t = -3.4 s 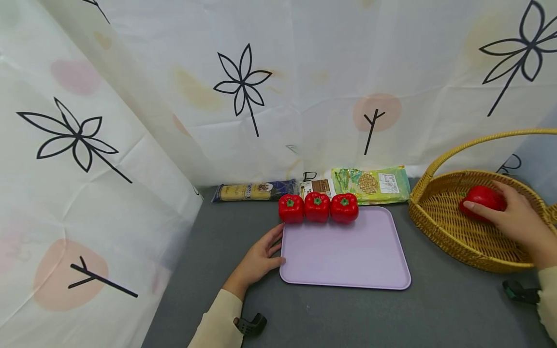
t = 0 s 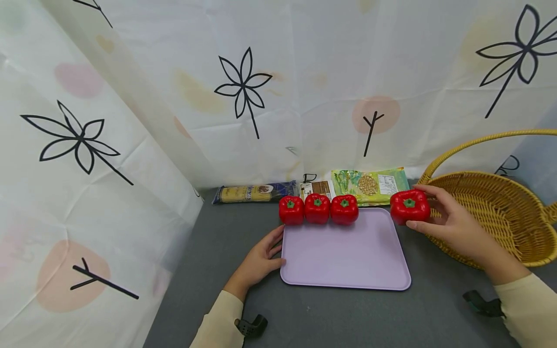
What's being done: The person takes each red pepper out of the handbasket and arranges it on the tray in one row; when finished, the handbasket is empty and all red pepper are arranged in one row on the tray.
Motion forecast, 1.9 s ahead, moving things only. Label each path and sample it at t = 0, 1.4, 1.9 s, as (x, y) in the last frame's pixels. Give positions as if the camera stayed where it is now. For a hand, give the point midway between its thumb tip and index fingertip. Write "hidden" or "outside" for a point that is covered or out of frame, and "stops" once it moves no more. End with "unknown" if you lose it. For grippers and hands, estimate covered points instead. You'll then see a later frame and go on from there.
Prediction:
red bell pepper: (410, 207) (376, 206) hidden
right hand: (413, 206) (378, 202) unknown

